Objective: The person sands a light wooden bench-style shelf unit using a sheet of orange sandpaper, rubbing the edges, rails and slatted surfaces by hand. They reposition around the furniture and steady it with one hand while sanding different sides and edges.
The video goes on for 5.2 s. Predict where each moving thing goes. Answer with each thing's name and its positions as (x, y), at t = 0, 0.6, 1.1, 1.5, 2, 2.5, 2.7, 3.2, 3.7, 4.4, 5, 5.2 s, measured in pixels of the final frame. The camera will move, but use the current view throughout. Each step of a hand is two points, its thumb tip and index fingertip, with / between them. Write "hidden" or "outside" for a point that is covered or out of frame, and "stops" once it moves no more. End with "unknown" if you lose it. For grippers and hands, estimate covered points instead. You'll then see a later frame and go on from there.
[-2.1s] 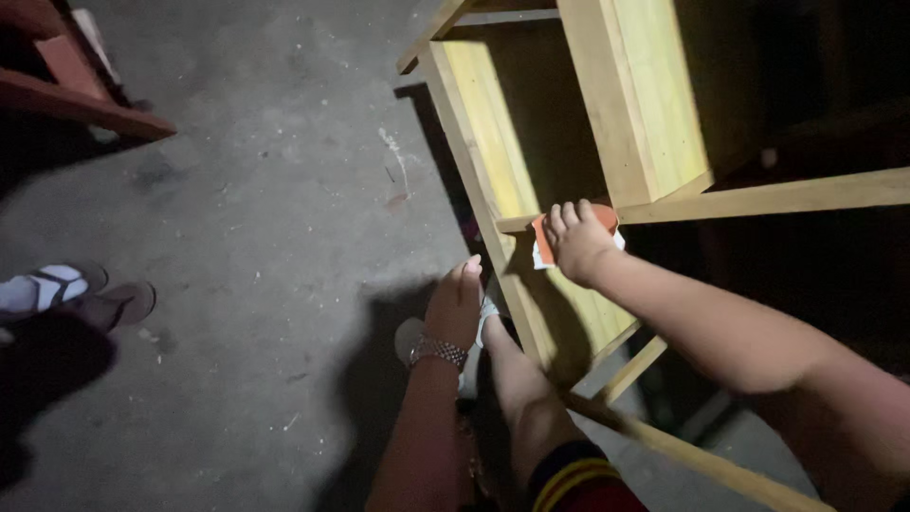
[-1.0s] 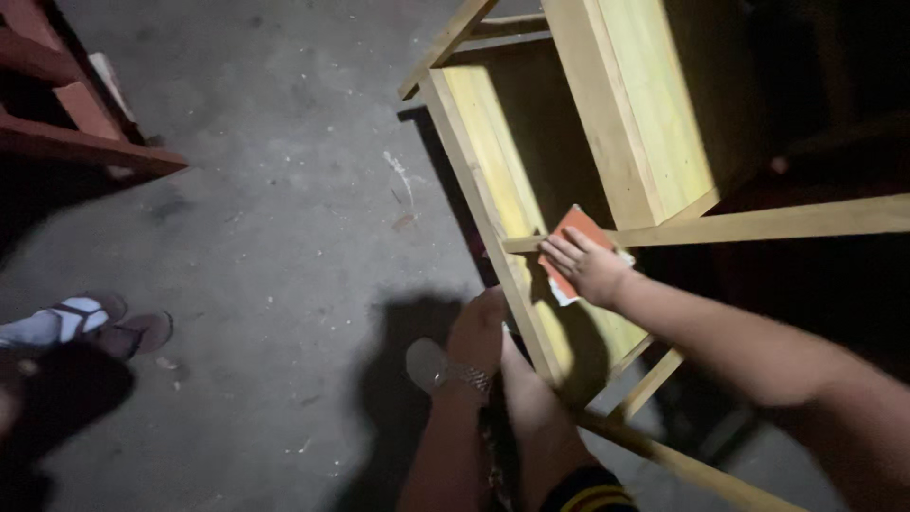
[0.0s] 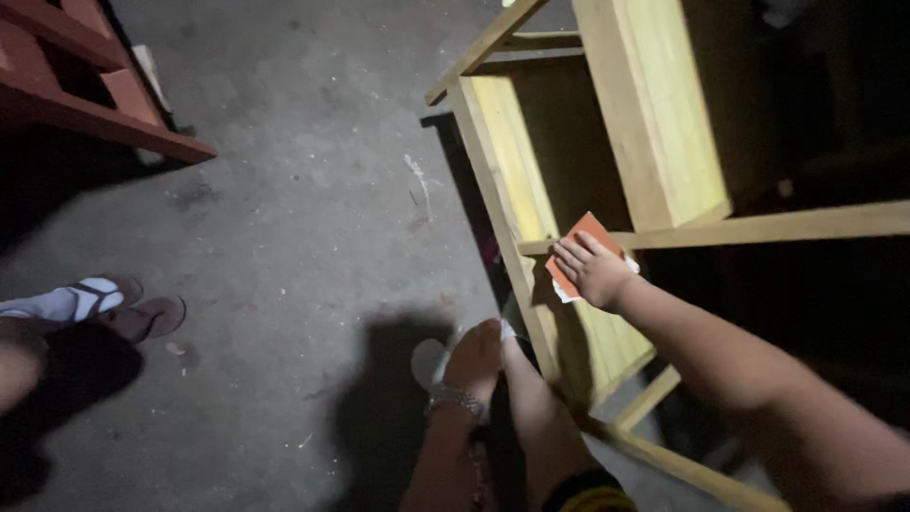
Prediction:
orange sandpaper sheet: (587, 256) (617, 321) (584, 262) (494, 130) (505, 61) (490, 24) (497, 1) (504, 62) (520, 39) (506, 35) outside (509, 29)
left hand: (494, 324)/(496, 339) (558, 310)/(545, 285) (552, 255)/(564, 233) (493, 157)/(479, 115) (498, 63)/(494, 48) (484, 24)/(489, 36) (494, 6)/(498, 7) (514, 87)/(509, 43) (521, 74)/(505, 38) (509, 49)/(505, 10) (546, 25)/outside (518, 42)/(535, 1)
right hand: (576, 281)/(555, 255) (618, 323)/(609, 300) (615, 236)/(593, 218) (594, 138)/(602, 105) (601, 30)/(626, 6) (611, 23)/(631, 11) (578, 33)/(615, 1) (562, 59)/outside (562, 61)/outside (559, 60)/outside (556, 57)/outside (562, 54)/outside

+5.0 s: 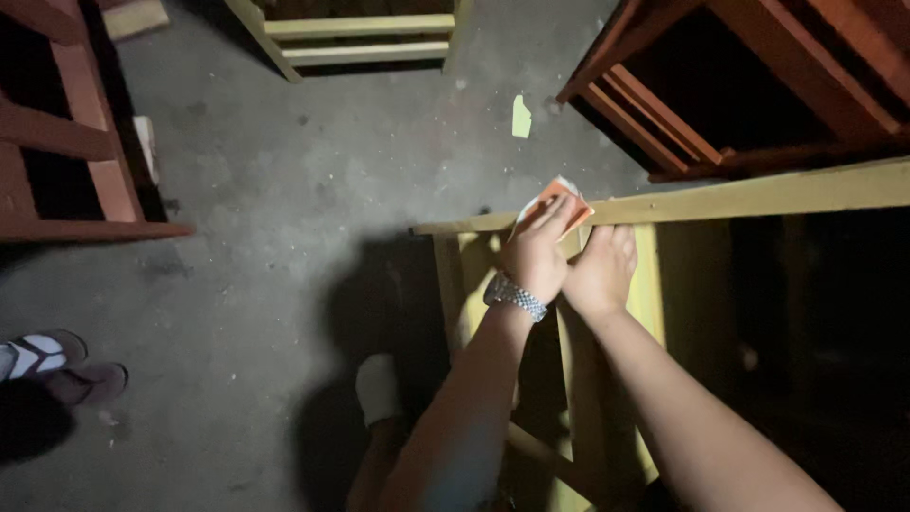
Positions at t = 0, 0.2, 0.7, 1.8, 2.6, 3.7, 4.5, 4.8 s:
orange sandpaper sheet: (553, 210) (508, 216) (542, 213) (551, 213) (566, 219) (562, 309) (489, 222) (506, 226)
left hand: (543, 230)/(561, 196) (514, 230)/(538, 198) (543, 226)/(562, 200) (570, 240)/(564, 197) (582, 223)/(584, 198) (552, 291)/(551, 255) (484, 243)/(479, 217) (531, 237)/(514, 202)
right hand: (549, 252)/(607, 209) (555, 250)/(615, 201) (550, 253)/(611, 205) (622, 237)/(618, 220) (617, 233)/(610, 216) (588, 281)/(588, 241) (567, 242)/(581, 230) (551, 262)/(549, 233)

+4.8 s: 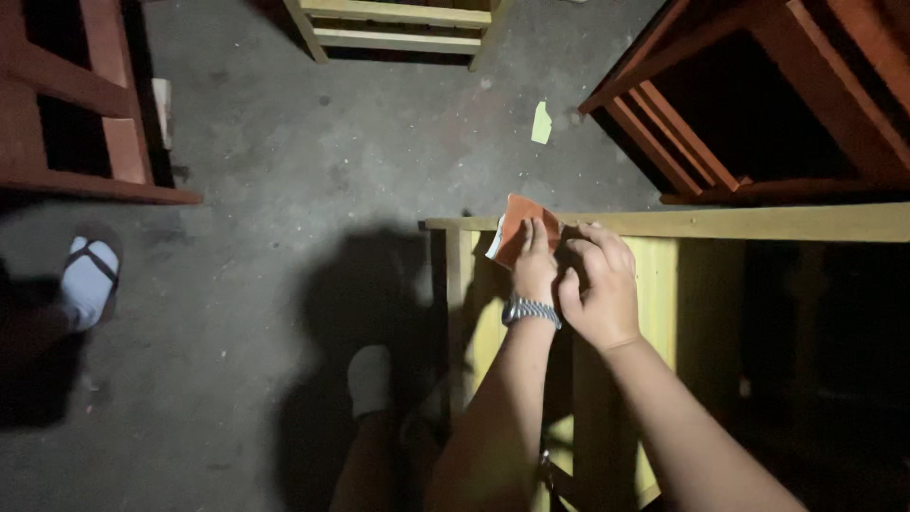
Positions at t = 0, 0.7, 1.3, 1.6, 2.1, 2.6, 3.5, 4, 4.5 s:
orange sandpaper sheet: (522, 232) (513, 239) (520, 234) (509, 233) (511, 229) (488, 238) (505, 226) (520, 222) (492, 234)
left hand: (546, 247)/(532, 209) (544, 256)/(523, 229) (539, 252)/(535, 216) (522, 240)/(507, 210) (535, 236)/(517, 216) (503, 241)/(507, 226) (521, 239)/(521, 211) (531, 242)/(528, 220) (512, 242)/(513, 223)
right hand: (571, 272)/(573, 243) (570, 276)/(571, 251) (569, 278)/(571, 248) (567, 278)/(570, 249) (564, 282)/(567, 252) (563, 284)/(565, 256) stops

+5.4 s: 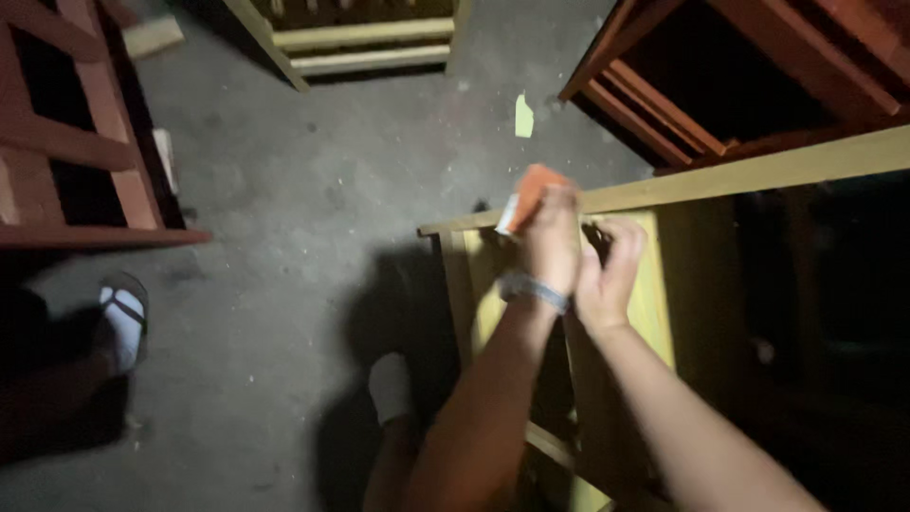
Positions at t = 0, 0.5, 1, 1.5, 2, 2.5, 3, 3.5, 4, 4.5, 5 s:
orange sandpaper sheet: (535, 201) (616, 197) (666, 216) outside outside outside outside outside outside outside outside
left hand: (562, 228)/(559, 189) (631, 243)/(639, 188) (649, 255)/(668, 222) (652, 267)/(659, 239) (821, 274)/(810, 242) (815, 136)/(780, 152) (810, 169)/(829, 172) (855, 209)/(812, 164) (817, 147)/(786, 155) (831, 147)/(791, 151) (843, 156)/(818, 157)
right hand: (592, 247)/(600, 226) (640, 282)/(665, 258) (690, 289)/(702, 264) outside (882, 358)/outside (897, 207)/outside outside (887, 180)/outside (908, 183)/outside outside outside

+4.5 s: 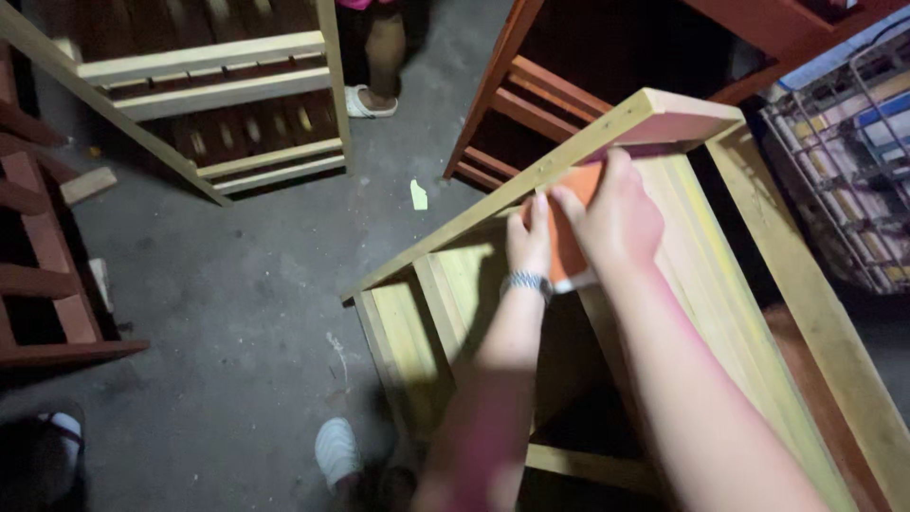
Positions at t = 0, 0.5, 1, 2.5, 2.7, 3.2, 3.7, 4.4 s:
orange sandpaper sheet: (573, 225) (570, 228) (578, 222) (623, 375) (598, 324) (640, 431) outside outside
left hand: (543, 199)/(540, 203) (548, 203)/(549, 204) (542, 195)/(534, 204) (545, 309)/(534, 297) (546, 296)/(537, 277) (526, 312)/(522, 298) (611, 336)/(571, 312) (668, 392)/(650, 332)
right hand: (556, 194)/(610, 155) (556, 202)/(604, 166) (557, 192)/(606, 175) (603, 345)/(662, 300) (580, 293)/(635, 249) (622, 400)/(681, 356) (662, 506)/(733, 460) (665, 507)/(736, 464)

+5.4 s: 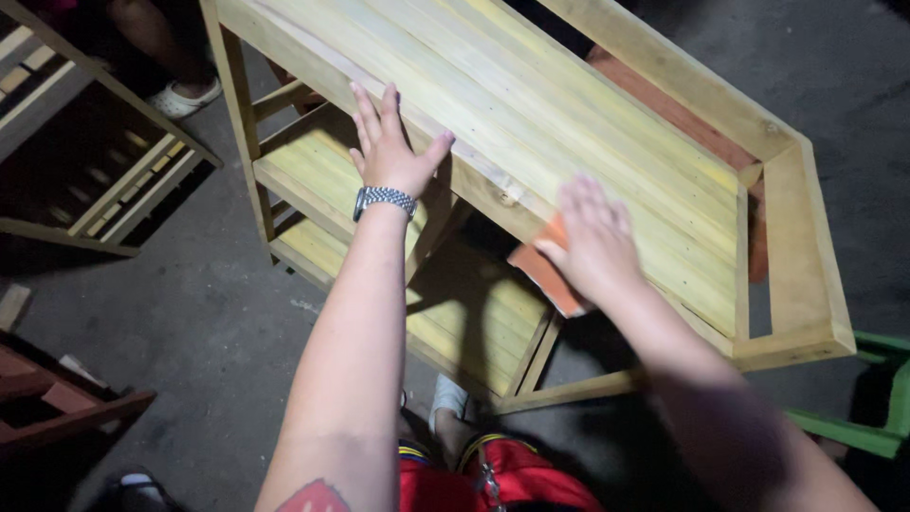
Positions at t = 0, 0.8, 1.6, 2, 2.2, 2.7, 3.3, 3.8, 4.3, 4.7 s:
orange sandpaper sheet: (557, 265) (630, 322) (645, 335) (642, 338) (653, 356) (664, 373) (757, 329) (745, 306) (715, 300) (701, 288)
left hand: (454, 139)/(389, 82) (478, 150)/(456, 108) (538, 196)/(498, 137) (552, 208)/(539, 172) (562, 247)/(534, 175) (585, 275)/(574, 209) (751, 311)/(727, 252) (770, 329)/(736, 260) (787, 310)/(747, 257) (759, 329)/(738, 268)
right hand: (534, 245)/(566, 181) (606, 310)/(642, 247) (625, 320)/(669, 267) (626, 320)/(663, 269) (638, 335)/(676, 285) (677, 386)/(692, 374) (800, 319)/(854, 317) (789, 324)/(813, 291) (821, 221)/(763, 203) (737, 187)/(686, 192)

